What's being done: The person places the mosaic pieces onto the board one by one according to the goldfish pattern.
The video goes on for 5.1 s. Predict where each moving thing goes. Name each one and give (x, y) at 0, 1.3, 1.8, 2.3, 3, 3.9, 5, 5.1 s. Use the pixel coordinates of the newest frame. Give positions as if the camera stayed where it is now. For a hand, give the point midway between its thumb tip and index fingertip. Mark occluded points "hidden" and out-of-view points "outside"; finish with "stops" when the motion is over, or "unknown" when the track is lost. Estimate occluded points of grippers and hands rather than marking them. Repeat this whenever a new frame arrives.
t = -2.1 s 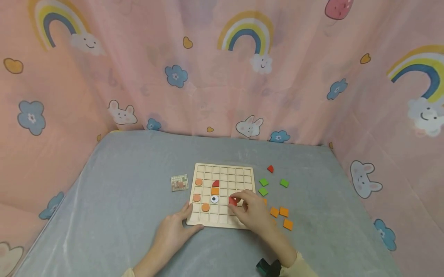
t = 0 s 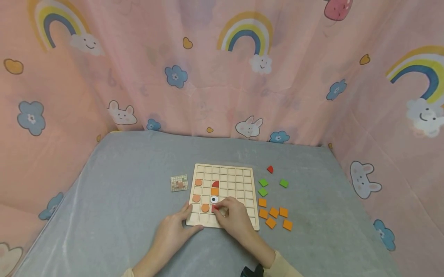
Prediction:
right hand: (221, 209) (220, 211) (220, 210) (236, 199) (280, 196) (274, 200) (220, 210) (219, 210)

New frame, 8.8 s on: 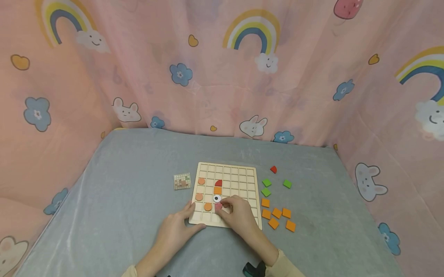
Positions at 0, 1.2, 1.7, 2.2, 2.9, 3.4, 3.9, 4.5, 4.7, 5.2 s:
right hand: (224, 206) (223, 207) (223, 206) (222, 207) (224, 209) (224, 209) (234, 204) (264, 195) (272, 193) (288, 194)

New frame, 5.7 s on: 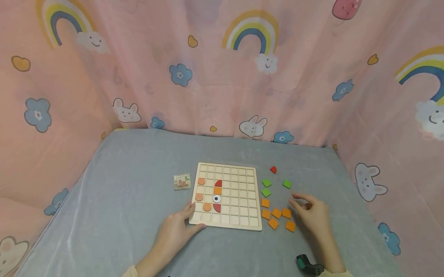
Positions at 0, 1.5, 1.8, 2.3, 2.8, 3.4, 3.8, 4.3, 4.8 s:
orange square mosaic piece: (277, 213) (276, 214) (277, 213) (277, 209) (274, 205) (267, 194) (255, 188) (240, 185) (228, 187)
right hand: (296, 197) (281, 215) (281, 215) (281, 211) (280, 207) (273, 196) (262, 191) (246, 188) (234, 190)

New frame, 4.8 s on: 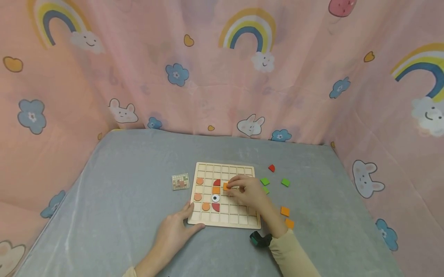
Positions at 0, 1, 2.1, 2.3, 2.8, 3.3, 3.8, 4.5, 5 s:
right hand: (233, 189) (231, 193) (237, 189) (247, 187) (278, 189) (295, 198) (291, 209) (291, 213) (290, 212)

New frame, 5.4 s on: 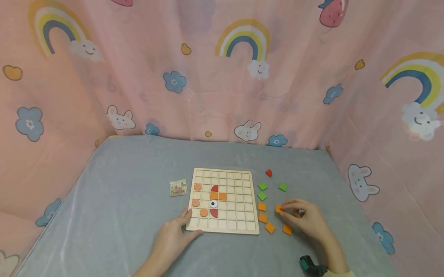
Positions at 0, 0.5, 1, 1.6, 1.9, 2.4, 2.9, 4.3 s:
orange square mosaic piece: (279, 209) (266, 198) (246, 191) (234, 189) (231, 193) (232, 196) stops
right hand: (285, 211) (272, 201) (253, 195) (241, 192) (238, 195) (238, 197) stops

